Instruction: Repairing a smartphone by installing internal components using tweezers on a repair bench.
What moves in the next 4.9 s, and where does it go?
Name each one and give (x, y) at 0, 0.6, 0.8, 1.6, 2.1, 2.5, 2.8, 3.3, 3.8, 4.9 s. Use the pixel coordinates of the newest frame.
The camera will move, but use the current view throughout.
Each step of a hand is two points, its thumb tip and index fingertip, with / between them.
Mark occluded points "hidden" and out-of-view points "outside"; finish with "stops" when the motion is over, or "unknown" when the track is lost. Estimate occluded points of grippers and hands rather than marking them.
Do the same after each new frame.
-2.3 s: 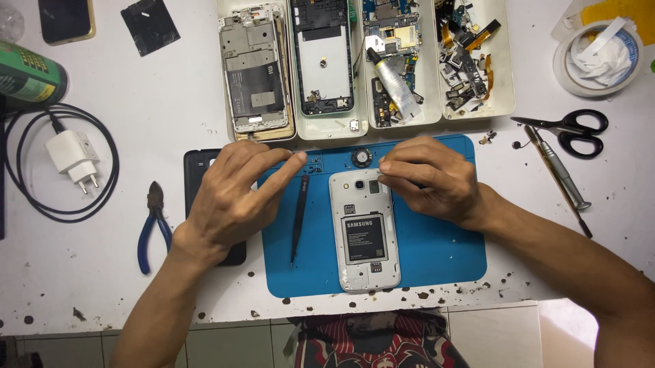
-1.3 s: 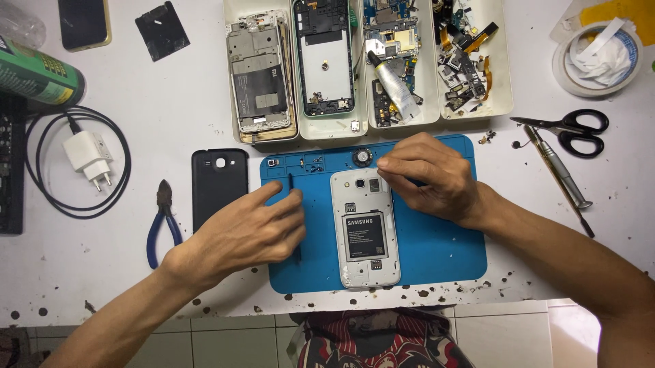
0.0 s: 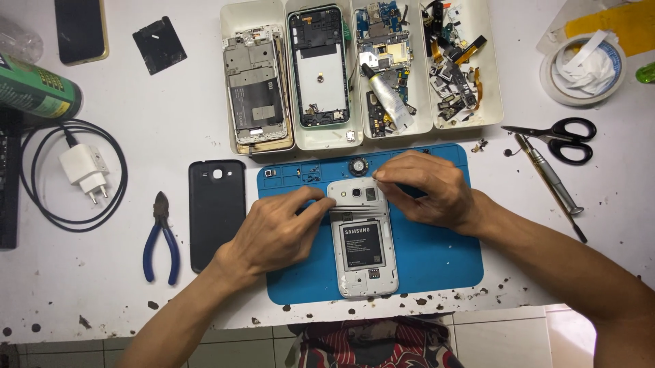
black tweezers: (337, 210) (334, 214) (332, 211) (323, 201) (318, 198) stops
left hand: (318, 208)/(332, 204) (324, 214)/(330, 209) (324, 213)/(326, 205) (317, 204)/(319, 197) (314, 200)/(319, 196) (314, 199)/(319, 196) (313, 199)/(318, 196) stops

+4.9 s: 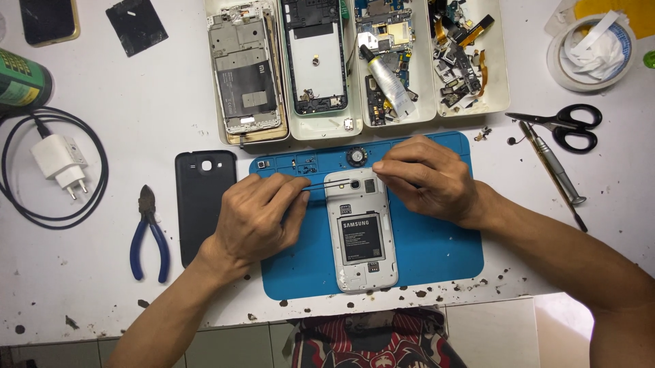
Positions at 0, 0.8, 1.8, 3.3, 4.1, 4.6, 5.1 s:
black tweezers: (314, 186) (315, 186) (406, 188) (467, 138) (427, 170) (413, 170) (427, 162)
left hand: (309, 188)/(311, 184) (309, 189)/(312, 184) (374, 184)/(393, 181) (370, 173)/(377, 172) (364, 154)/(384, 152) (370, 157)/(383, 154) (371, 156)/(378, 157)
right hand: (381, 172)/(372, 168) (380, 171)/(371, 168) (381, 172)/(384, 149) (476, 151)/(464, 136) (431, 181)/(419, 161) (416, 179)/(410, 163) (434, 174)/(427, 158)

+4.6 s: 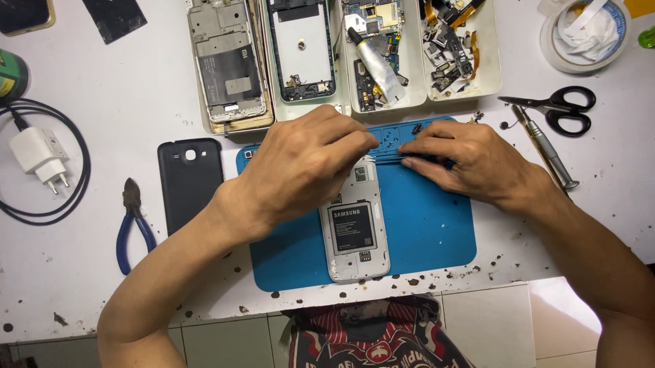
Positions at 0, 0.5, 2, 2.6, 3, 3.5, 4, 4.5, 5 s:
black tweezers: (403, 156) (417, 147) (408, 156) (409, 158) (410, 158) stops
left hand: (357, 142)/(370, 139) (358, 141)/(364, 142) (365, 145)/(365, 140) (364, 144)/(368, 140) (360, 146)/(367, 145) (363, 146)/(361, 141) (366, 151)/(360, 141) (368, 153)/(354, 144) (371, 151)/(350, 145)
right hand: (407, 166)/(400, 149) (424, 160)/(417, 143) (411, 164)/(406, 151) (411, 165)/(407, 154) (409, 163)/(408, 155) (409, 164)/(408, 154) (418, 159)/(413, 144) (415, 162)/(410, 148) (415, 161)/(410, 150)

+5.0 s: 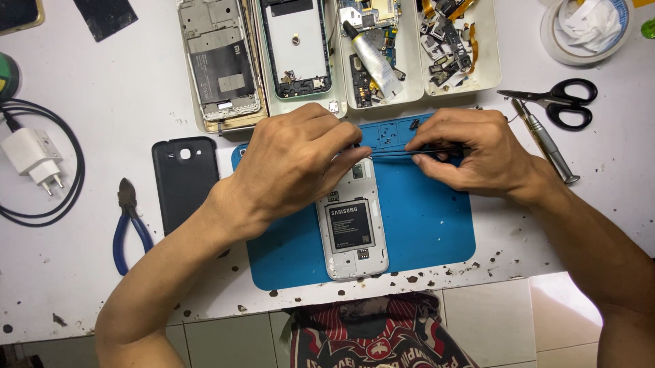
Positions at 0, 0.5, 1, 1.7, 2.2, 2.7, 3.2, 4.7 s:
black tweezers: (410, 151) (411, 153) (427, 141) hidden hidden (282, 253) (282, 246) (318, 168)
left hand: (367, 148)/(346, 142) (369, 149)/(340, 147) (369, 148)/(340, 148) (372, 148)/(346, 154) (385, 143)/(358, 151) (381, 136)/(360, 146) (390, 146)/(362, 145) (282, 166)/(299, 157)
right hand: (412, 158)/(408, 147) (412, 160)/(407, 148) (429, 149)/(421, 131) (372, 223)/(364, 221) (313, 231)/(308, 231) (294, 218)/(298, 225) (382, 167)/(387, 136) (366, 151)/(372, 138)

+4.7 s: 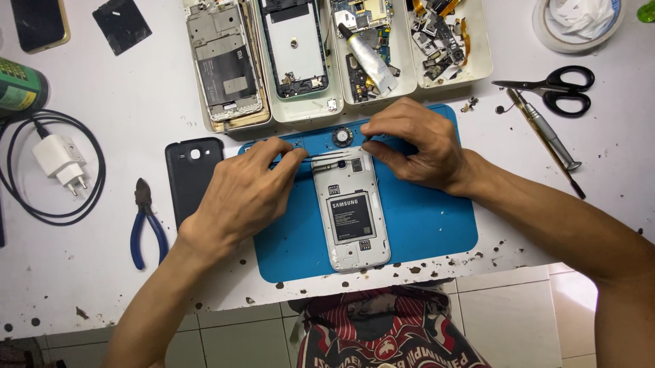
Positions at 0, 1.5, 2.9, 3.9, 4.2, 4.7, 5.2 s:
left hand: (284, 161)/(299, 152) (301, 162)/(316, 152) (299, 161)/(315, 152) (298, 163)/(316, 155) (296, 161)/(313, 155) (300, 161)/(314, 154) (301, 161)/(315, 154)

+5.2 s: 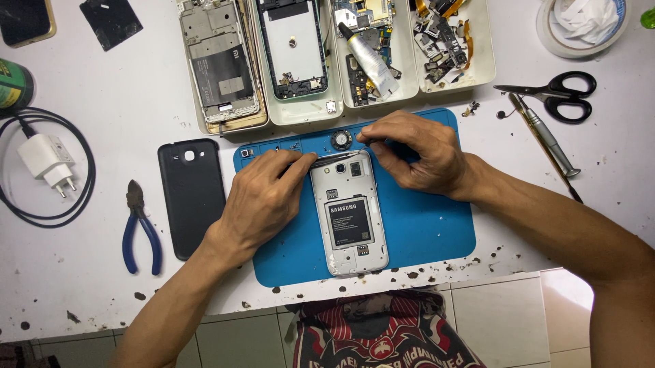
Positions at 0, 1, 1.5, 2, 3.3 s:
right hand: (371, 143)/(362, 131) (371, 141)/(362, 128) (369, 146)/(358, 137) (363, 154)/(352, 145) (362, 153)/(355, 146)

